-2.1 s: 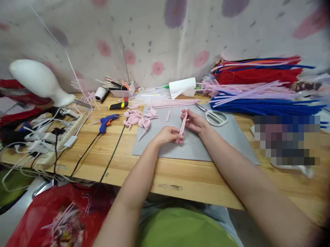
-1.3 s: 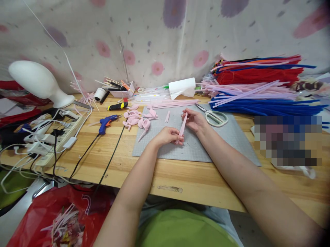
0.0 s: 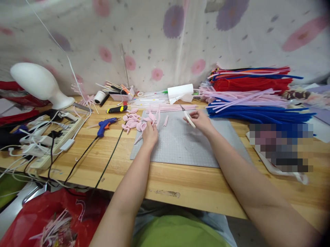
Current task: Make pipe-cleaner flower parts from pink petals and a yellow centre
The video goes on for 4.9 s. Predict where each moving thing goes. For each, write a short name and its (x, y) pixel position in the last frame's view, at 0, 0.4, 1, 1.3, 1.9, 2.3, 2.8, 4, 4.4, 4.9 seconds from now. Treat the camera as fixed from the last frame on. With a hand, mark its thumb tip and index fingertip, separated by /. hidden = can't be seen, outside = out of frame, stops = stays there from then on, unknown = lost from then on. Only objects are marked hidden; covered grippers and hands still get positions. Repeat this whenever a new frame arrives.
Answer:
white-handled scissors: (188, 118) (174, 128) (186, 116) (187, 116) (187, 116) (186, 116) (201, 112) (201, 118) (205, 120) (205, 120)
pink pipe cleaner piece: (156, 115) (155, 114) (172, 118) (173, 119) (173, 118) (173, 118) (163, 115) (166, 117) (175, 124) (172, 127)
left hand: (154, 124)/(154, 124) (153, 123)/(154, 125) (166, 127)/(167, 127) (167, 127)/(167, 128) (165, 129)/(167, 129) (164, 129)/(166, 129) (161, 126)/(161, 127) (161, 122)/(162, 120) (169, 128)/(171, 127) (171, 125)/(172, 126)
right hand: (183, 118)/(189, 116) (178, 123)/(172, 131) (197, 107)/(178, 119) (198, 107)/(178, 118) (198, 107)/(181, 116) (188, 112)/(182, 118) (195, 115)/(199, 114) (205, 117)/(206, 112) (181, 120)/(176, 117) (176, 122)/(172, 123)

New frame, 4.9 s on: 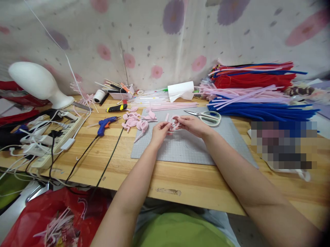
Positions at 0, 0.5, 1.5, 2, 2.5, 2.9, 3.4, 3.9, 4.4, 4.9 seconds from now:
pink pipe cleaner piece: (173, 126) (174, 122) (174, 124) (176, 123) (179, 124) (179, 125) (180, 126) (181, 127) (162, 124) (161, 122)
pink pipe cleaner piece: hidden hidden hidden hidden hidden hidden hidden hidden (176, 130) (186, 135)
left hand: (172, 123)/(172, 124) (176, 127)/(175, 125) (178, 130)/(178, 128) (178, 130)/(178, 126) (180, 131)/(179, 124) (182, 132)/(181, 124) (183, 132)/(181, 126) (183, 133)/(179, 125) (167, 124)/(164, 118) (180, 131)/(178, 133)
right hand: (177, 120)/(173, 121) (176, 120)/(178, 120) (173, 123)/(175, 122) (178, 124)/(171, 118) (179, 119)/(174, 121) (179, 119)/(176, 121) (179, 119)/(178, 119) (180, 118)/(179, 120) (183, 125)/(177, 124) (183, 124)/(180, 125)

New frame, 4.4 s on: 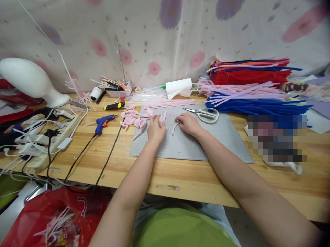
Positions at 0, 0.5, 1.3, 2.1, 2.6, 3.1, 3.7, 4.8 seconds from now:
pink pipe cleaner piece: (174, 128) (184, 132) (172, 116) (174, 120) (175, 118) (175, 117) (176, 118) (180, 125)
left hand: (165, 121)/(162, 115) (178, 129)/(176, 131) (170, 120)/(171, 121) (174, 120)/(175, 116) (176, 122)/(177, 119) (177, 123)/(179, 120) (175, 124)/(175, 124) (182, 132)/(181, 125)
right hand: (181, 122)/(175, 122) (181, 122)/(178, 122) (176, 117)/(176, 117) (174, 114)/(176, 114) (175, 115)/(177, 115) (175, 115)/(177, 115) (179, 114)/(172, 114) (179, 116)/(182, 118)

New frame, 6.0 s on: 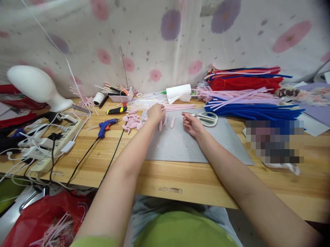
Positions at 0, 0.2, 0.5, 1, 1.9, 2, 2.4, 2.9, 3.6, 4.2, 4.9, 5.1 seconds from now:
long pink pipe cleaner: (176, 109) (176, 109) (176, 109) (176, 110) (177, 119) (179, 118) (182, 120) (170, 114) (172, 109) (170, 111) (170, 119) (171, 117)
left hand: (165, 110)/(164, 110) (162, 113)/(163, 112) (162, 111)/(164, 111) (164, 114)/(165, 114) (169, 120)/(168, 122) (166, 121)/(166, 124) (166, 120)/(168, 122) (175, 124)/(176, 125) (177, 127)/(177, 129) (176, 129)/(177, 129) (173, 130)/(166, 123) (173, 130)/(167, 124)
right hand: (184, 114)/(184, 114) (184, 115)/(183, 114) (184, 115)/(183, 115) (184, 115)/(183, 115) (186, 117)/(185, 108) (189, 114)/(186, 112) (182, 108)/(179, 113) (175, 101)/(168, 106) (170, 105)/(167, 109) (165, 111)/(166, 110) (171, 117)/(169, 113) (170, 125)/(166, 125)

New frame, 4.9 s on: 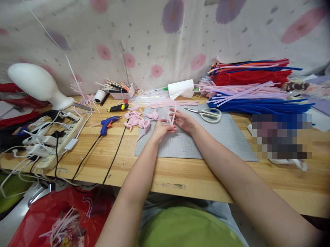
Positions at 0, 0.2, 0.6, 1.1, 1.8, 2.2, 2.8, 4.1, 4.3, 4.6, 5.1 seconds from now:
long pink pipe cleaner: (173, 115) (174, 113) (179, 113) (179, 117) (180, 116) (180, 117) (179, 117) (163, 113) (162, 113) (160, 116) (159, 117)
left hand: (176, 126)/(168, 120) (175, 126)/(169, 120) (177, 129)/(173, 122) (177, 130)/(172, 124) (178, 132)/(174, 126) (178, 133)/(174, 126) (178, 132)/(174, 126) (157, 108)/(154, 107) (167, 117)/(166, 120) (164, 119)/(163, 121) (164, 121)/(163, 120)
right hand: (173, 113)/(171, 109) (173, 122)/(168, 121) (177, 117)/(175, 119) (184, 102)/(183, 107) (184, 99)/(184, 104) (183, 100)/(183, 105) (179, 99)/(184, 102) (167, 123)/(170, 125) (166, 122)/(170, 125) (173, 117)/(175, 113) (174, 124)/(171, 116)

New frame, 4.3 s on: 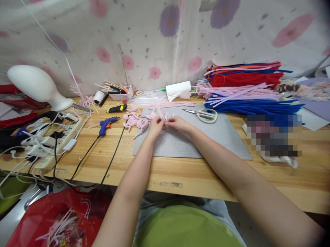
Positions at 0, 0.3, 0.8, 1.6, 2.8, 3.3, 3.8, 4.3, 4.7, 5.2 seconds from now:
pink pipe cleaner piece: hidden (172, 122) (172, 123) (169, 122) (164, 125) (165, 122) (164, 123) (167, 127) (167, 124) (168, 120)
long pink pipe cleaner: (160, 114) (158, 117) (157, 118) (155, 117) (156, 118) (156, 118) (155, 118) (162, 116) (159, 117) (158, 103)
left hand: (165, 118)/(164, 120) (162, 120)/(161, 122) (162, 121)/(162, 120) (163, 121)/(162, 122) (162, 119)/(162, 120) (162, 119)/(162, 119) (159, 116)/(160, 118) (166, 119)/(168, 121) (167, 118)/(166, 121) (165, 101)/(166, 106)
right hand: (164, 123)/(168, 125) (171, 118)/(173, 114) (172, 124)/(169, 117) (170, 121)/(172, 118) (166, 125)/(166, 125) (167, 123)/(165, 126) (169, 125)/(169, 130) (166, 118)/(165, 118) (166, 117)/(167, 118) (167, 113)/(166, 116)

